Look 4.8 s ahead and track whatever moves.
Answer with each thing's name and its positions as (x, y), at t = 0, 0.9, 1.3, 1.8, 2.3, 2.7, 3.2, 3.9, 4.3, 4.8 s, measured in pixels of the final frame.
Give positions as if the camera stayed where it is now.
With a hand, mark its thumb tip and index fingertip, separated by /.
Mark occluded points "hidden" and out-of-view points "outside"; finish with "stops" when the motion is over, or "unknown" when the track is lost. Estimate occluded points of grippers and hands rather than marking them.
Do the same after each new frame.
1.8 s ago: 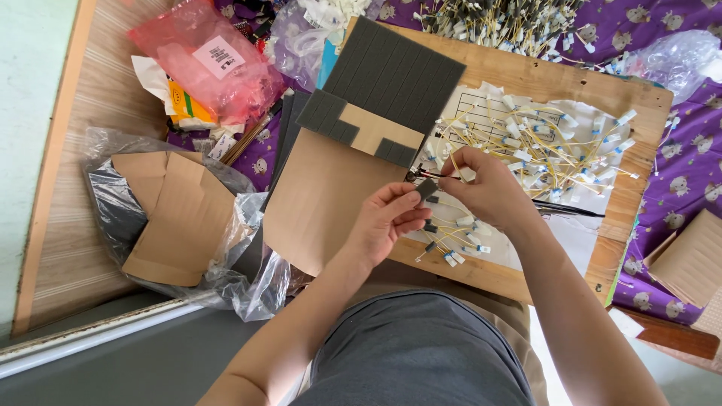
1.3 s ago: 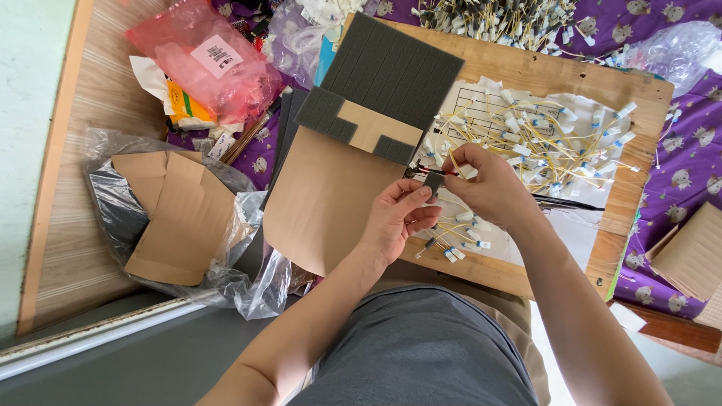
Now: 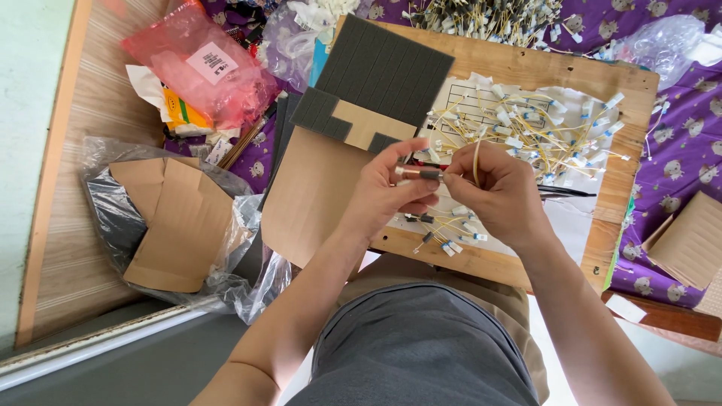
small dark foam square: hidden hidden hidden (347, 130) (356, 159) (420, 178) (428, 171) (430, 164) (434, 174) (439, 183)
yellow wire with white connectors: (440, 174) (438, 196) (437, 185) hidden hidden hidden hidden hidden hidden hidden
yellow wire with white connectors: (476, 161) (472, 142) (431, 150) (429, 164) (432, 166) (432, 165) (435, 164) (448, 180) (444, 178) (447, 183)
left hand: (438, 187)/(427, 143) (434, 198)/(430, 183) (354, 141)/(360, 133) (339, 139)/(348, 123) (359, 167)/(349, 159) (413, 184)/(409, 179) (425, 172)/(419, 176) (383, 140)/(433, 156) (433, 181)/(424, 141) (429, 198)/(418, 133)
right hand: (448, 178)/(453, 179) (478, 136)/(471, 145) (433, 152)/(424, 149) (440, 170)/(435, 167) (442, 168)/(433, 159) (439, 171)/(430, 160) (442, 171)/(430, 160) (444, 186)/(449, 187) (454, 185)/(453, 183) (454, 182)/(451, 185)

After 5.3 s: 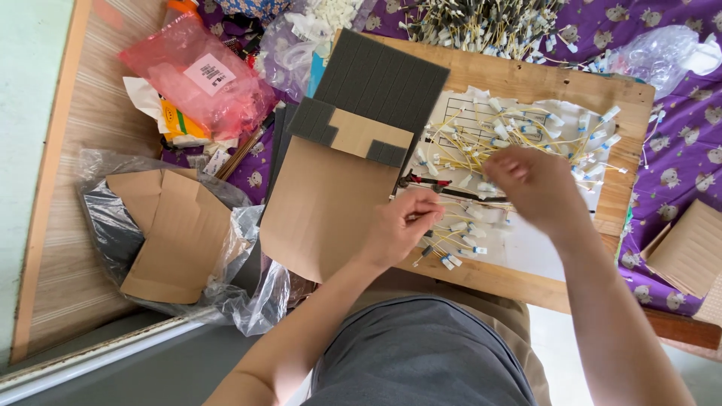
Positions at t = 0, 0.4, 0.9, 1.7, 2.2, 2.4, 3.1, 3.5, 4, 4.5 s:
dark foam sheet with brown backing paper: (350, 144) (350, 144) (351, 151) (367, 143) (356, 145) (356, 145) (356, 145) (356, 145) (352, 145) (355, 164)
bunch of yellow wires with white connectors: hidden hidden (481, 150) (561, 93) (578, 103) (569, 110) (520, 147) (448, 167) (433, 174) (448, 166)
yellow wire with white connectors: hidden hidden hidden hidden hidden hidden (479, 140) (422, 176) (413, 175) (419, 174)
left hand: (438, 217)/(438, 196) (339, 144)/(342, 137) (320, 138)/(332, 112) (345, 129)/(349, 112) (497, 80)/(533, 75) (500, 67)/(505, 70) (477, 131)/(471, 116) (408, 167)/(403, 164) (322, 110)/(330, 90) (325, 148)/(330, 125)
right hand: (488, 164)/(488, 167) (461, 173)/(458, 158) (473, 159)/(480, 156) (566, 66)/(547, 69) (599, 63)/(583, 38) (543, 103)/(517, 97) (489, 148)/(466, 151) (435, 179)/(442, 180) (447, 187)/(437, 177) (434, 181)/(456, 186)

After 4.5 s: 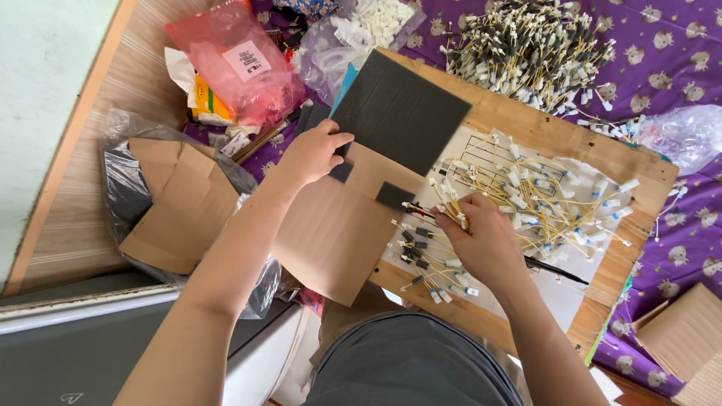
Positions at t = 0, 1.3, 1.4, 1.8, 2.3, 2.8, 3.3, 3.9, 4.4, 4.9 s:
bunch of yellow wires with white connectors: (455, 211) (459, 215) (460, 216) (478, 213) (490, 239) (489, 246) (515, 296) (473, 232) (457, 204) (460, 209)
small dark foam square: (342, 148) (429, 218) (431, 216) (431, 216) (435, 240) (436, 249) (423, 236) hidden hidden hidden
yellow wire with white connectors: (424, 212) (431, 212) (433, 213) (437, 228) (444, 243) (445, 252) (440, 243) hidden hidden hidden
left hand: (339, 161)/(348, 140) (421, 223)/(417, 227) (426, 220)/(420, 226) (410, 222)/(434, 240) (440, 256)/(441, 221) (439, 267)/(440, 211) (412, 241)/(411, 233) (335, 161)/(345, 139) (327, 153)/(336, 130) (334, 164)/(316, 146)
right hand: (438, 222)/(458, 232) (441, 226)/(436, 218) (441, 227)/(436, 220) (442, 218)/(449, 216) (451, 242)/(455, 240) (454, 256)/(455, 259) (487, 275)/(471, 275) (446, 239)/(441, 231) (418, 213)/(429, 206) (434, 223)/(439, 213)

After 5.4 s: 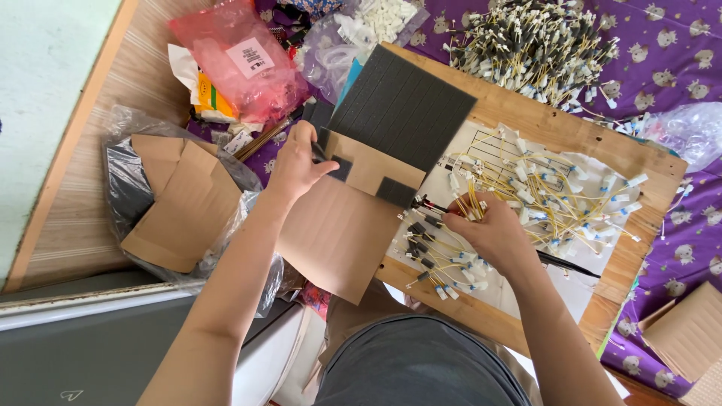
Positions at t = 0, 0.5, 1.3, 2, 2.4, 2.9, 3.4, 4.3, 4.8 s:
bunch of yellow wires with white connectors: (473, 206) (474, 207) (473, 208) (482, 230) (492, 239) (489, 240) (510, 232) (366, 208) (371, 223)
small dark foam square: (319, 147) (315, 138) (434, 216) (437, 218) (443, 227) hidden hidden hidden hidden
small dark foam square: hidden hidden hidden hidden hidden hidden hidden (316, 140) (259, 107)
yellow wire with white connectors: (435, 208) (438, 208) (442, 211) (446, 229) (452, 232) (443, 245) hidden hidden hidden
left hand: (335, 167)/(311, 143) (325, 155)/(316, 122) (428, 218)/(418, 223) (401, 190)/(438, 211) (432, 220)/(437, 205) (448, 259)/(449, 208) (360, 178)/(359, 169) (319, 150)/(318, 139) (265, 116)/(251, 118)
right hand: (446, 227)/(453, 217) (443, 222)/(453, 215) (446, 217)/(452, 208) (456, 238)/(464, 231) (462, 243)/(465, 240) (453, 251)/(453, 248) (482, 220)/(476, 220) (380, 222)/(375, 210) (382, 227)/(374, 224)

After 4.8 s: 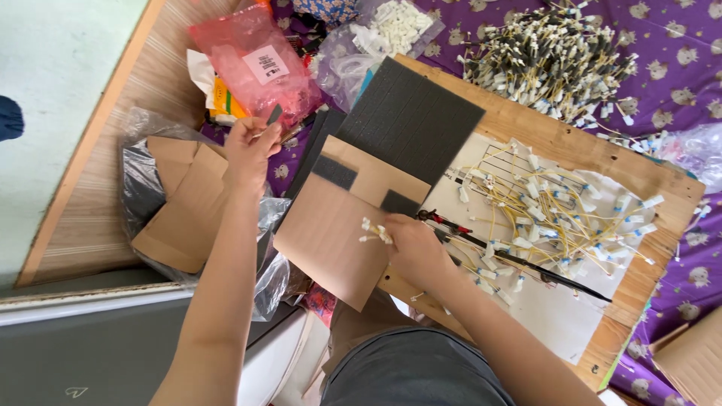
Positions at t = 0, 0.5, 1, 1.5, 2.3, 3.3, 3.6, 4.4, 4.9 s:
bunch of yellow wires with white connectors: (381, 235) (460, 221) (488, 226) (489, 230) (515, 252) (562, 245) (506, 235) (460, 225) (481, 227)
small dark foam square: (274, 115) (374, 183) (446, 234) (449, 232) (454, 235) hidden hidden hidden hidden
yellow wire with white connectors: hidden hidden (450, 224) (456, 228) (463, 241) (457, 264) hidden hidden hidden
left hand: (280, 124)/(266, 125) (365, 196)/(362, 178) (441, 240)/(437, 239) (450, 229)/(437, 230) (456, 248)/(448, 206) (451, 259)/(453, 254) (406, 209)/(411, 201) (401, 225)/(382, 216) (423, 236)/(418, 217)
right hand: (392, 240)/(383, 235) (448, 226)/(451, 220) (458, 237)/(457, 224) (462, 239)/(465, 232) (471, 252)/(470, 249) (527, 228)/(528, 207) (463, 228)/(461, 219) (454, 232)/(458, 225) (460, 233)/(461, 226)

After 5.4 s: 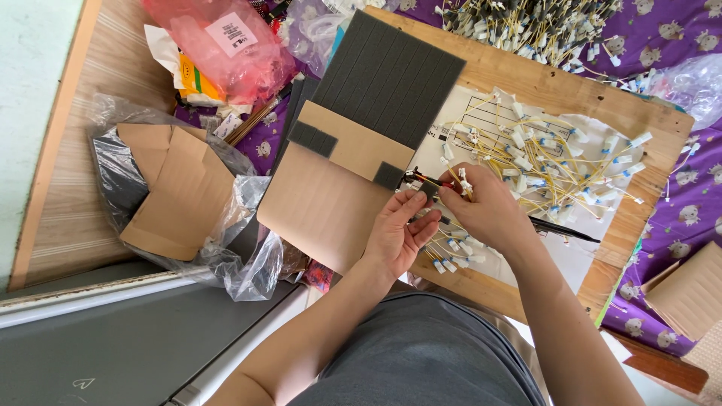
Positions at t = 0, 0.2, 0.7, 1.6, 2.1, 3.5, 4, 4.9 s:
bunch of yellow wires with white connectors: (463, 185) (464, 187) (477, 205) (499, 212) (542, 201) (450, 188) (454, 192) (484, 204)
small dark foam square: (429, 191) (430, 190) (431, 197) (435, 218) hidden hidden hidden hidden
small dark foam square: hidden hidden hidden hidden hidden (422, 193) (432, 188) (435, 204)
yellow wire with white connectors: (431, 182) (435, 186) (435, 205) (442, 219) (434, 225) hidden hidden hidden
yellow wire with white connectors: hidden hidden hidden hidden hidden (428, 180) (434, 184) (445, 205)
left hand: (421, 196)/(418, 197) (427, 187)/(421, 192) (397, 174)/(433, 190) (434, 237)/(433, 171) (427, 221)/(426, 207) (413, 198)/(409, 193) (428, 188)/(419, 192) (433, 214)/(439, 187)
right hand: (441, 191)/(442, 183) (443, 198)/(443, 185) (449, 203)/(463, 215) (456, 224)/(455, 226) (517, 175)/(494, 175) (440, 190)/(436, 176) (445, 197)/(442, 185) (456, 202)/(456, 202)

